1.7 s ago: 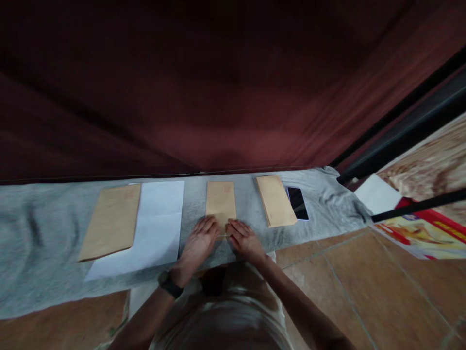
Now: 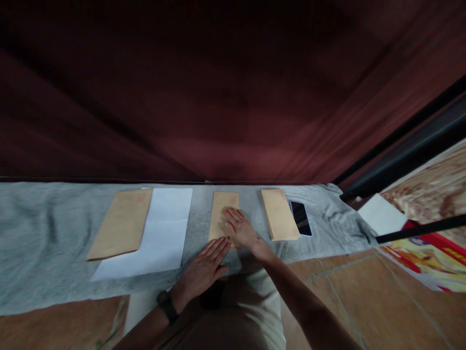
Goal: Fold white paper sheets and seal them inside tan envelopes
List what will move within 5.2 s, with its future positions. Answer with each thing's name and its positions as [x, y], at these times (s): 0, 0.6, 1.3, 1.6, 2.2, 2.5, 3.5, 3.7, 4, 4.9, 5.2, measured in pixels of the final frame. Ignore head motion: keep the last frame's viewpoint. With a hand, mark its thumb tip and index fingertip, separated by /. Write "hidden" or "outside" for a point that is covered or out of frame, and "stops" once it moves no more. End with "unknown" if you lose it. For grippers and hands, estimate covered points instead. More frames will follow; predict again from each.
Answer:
tan envelope: [225, 219] [225, 218] [226, 218] [225, 218] [226, 217] [225, 216] [225, 218] [226, 217] [227, 209] [224, 222] [223, 221]
left hand: [228, 269]/[231, 245] [228, 269]/[230, 247] [222, 246]/[227, 234] [224, 246]/[227, 228] [217, 247]/[222, 241] [217, 243]/[221, 240] [214, 243]/[213, 229] [217, 239]/[213, 224] [230, 235]/[222, 219] [217, 243]/[211, 242] [216, 232]/[217, 229]
right hand: [227, 224]/[223, 213] [217, 231]/[211, 219] [230, 265]/[225, 246] [230, 264]/[226, 246] [232, 248]/[228, 246] [229, 252]/[224, 243] [229, 257]/[225, 243] [226, 255]/[223, 241] [234, 238]/[230, 231] [228, 261]/[224, 246] [225, 265]/[221, 250]

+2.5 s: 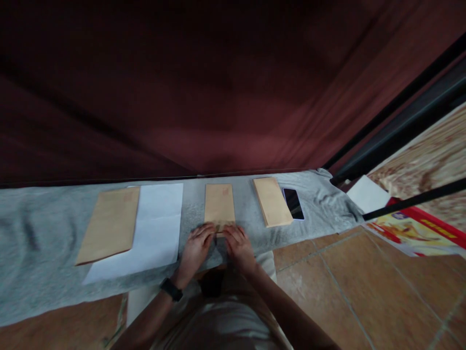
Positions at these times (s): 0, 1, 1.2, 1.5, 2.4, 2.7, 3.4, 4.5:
left hand: [212, 235]/[217, 232] [210, 235]/[208, 222] [212, 231]/[207, 217] [225, 226]/[216, 211] [212, 235]/[206, 235] [211, 224]/[212, 222] [226, 220]/[231, 206] [223, 266]/[225, 240]
right hand: [225, 242]/[219, 234] [225, 247]/[220, 234] [222, 245]/[219, 232] [229, 228]/[225, 222] [224, 251]/[220, 237] [222, 255]/[217, 241] [224, 254]/[219, 241] [224, 254]/[222, 236]

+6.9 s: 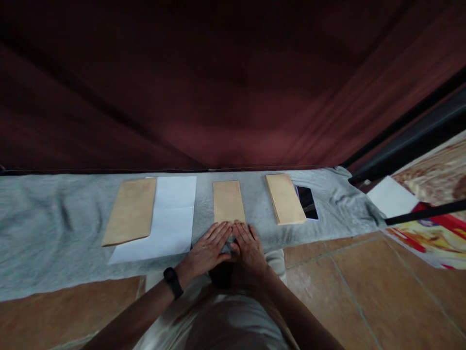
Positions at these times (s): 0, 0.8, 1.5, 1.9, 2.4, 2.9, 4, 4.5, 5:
left hand: [230, 255]/[233, 230] [229, 255]/[231, 231] [226, 255]/[226, 231] [225, 257]/[225, 233] [221, 250]/[224, 234] [223, 228]/[217, 218] [233, 232]/[230, 227] [235, 227]/[230, 216] [221, 227]/[217, 216]
right hand: [232, 245]/[232, 227] [228, 249]/[228, 230] [239, 245]/[240, 228] [234, 246]/[235, 229] [242, 244]/[242, 227] [243, 241]/[241, 225] unknown

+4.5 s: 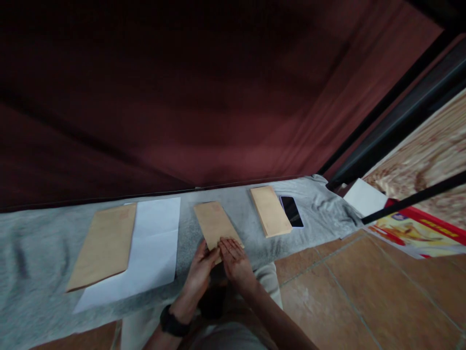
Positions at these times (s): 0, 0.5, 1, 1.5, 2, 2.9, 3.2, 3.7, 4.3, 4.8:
tan envelope: [217, 227] [215, 225] [215, 227] [215, 228] [226, 219] [263, 208] [275, 210] stops
white paper sheet: [146, 248] [146, 248] [146, 248] [146, 248] [146, 248] [146, 248] [146, 248] [146, 248] [146, 248] [135, 249]
left hand: [221, 247]/[217, 236] [208, 249]/[203, 237] [220, 279]/[217, 258] [206, 263]/[206, 249] [225, 250]/[218, 233] [233, 255]/[230, 249] [229, 259]/[228, 253] [230, 261]/[228, 255] [225, 260]/[227, 256] [176, 273]/[159, 262]
right hand: [226, 259]/[217, 243] [219, 274]/[215, 255] [231, 266]/[225, 250] [236, 262]/[231, 247] [232, 256]/[229, 238] [270, 230]/[271, 240] [277, 224]/[280, 235] unknown

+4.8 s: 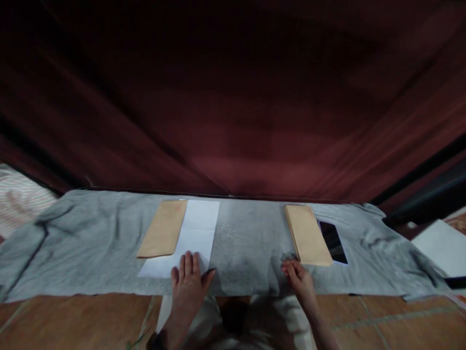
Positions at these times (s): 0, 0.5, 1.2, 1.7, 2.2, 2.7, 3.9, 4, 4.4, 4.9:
white paper sheet: [189, 236] [190, 239] [240, 241] [240, 239] [241, 238] [242, 240] [243, 240] [244, 239] [245, 239] [245, 248]
left hand: [209, 269]/[197, 254] [204, 269]/[211, 255] [241, 267]/[239, 250] [242, 256]/[247, 239] [228, 259]/[224, 241] [230, 249]/[230, 232] [221, 224]/[219, 214] [224, 237]/[222, 223] [221, 287]/[234, 269] [222, 290]/[231, 286]
right hand: [286, 262]/[283, 267] [267, 263]/[264, 265] [262, 251]/[260, 250] [248, 257]/[246, 242] [255, 262]/[256, 245] [258, 251]/[258, 236] [264, 229]/[264, 219] [267, 238]/[265, 227] [273, 272]/[263, 255] [274, 294]/[262, 275]

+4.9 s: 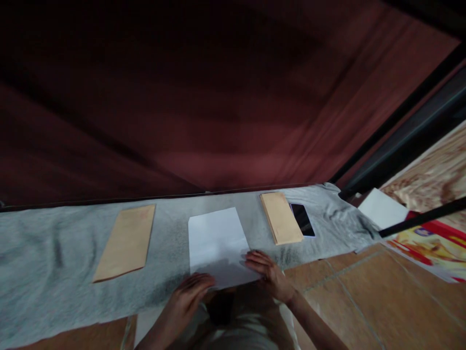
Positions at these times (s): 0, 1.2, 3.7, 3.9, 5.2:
white paper sheet: [219, 245] [219, 236] stops
left hand: [204, 291]/[214, 284] [198, 248]/[195, 259] [200, 218]/[197, 220] [198, 219]/[195, 220] [213, 237]/[207, 223]
right hand: [256, 279]/[243, 265] [244, 232]/[244, 237] [225, 240]/[224, 227] [225, 240]/[224, 227] [235, 232]/[237, 220]

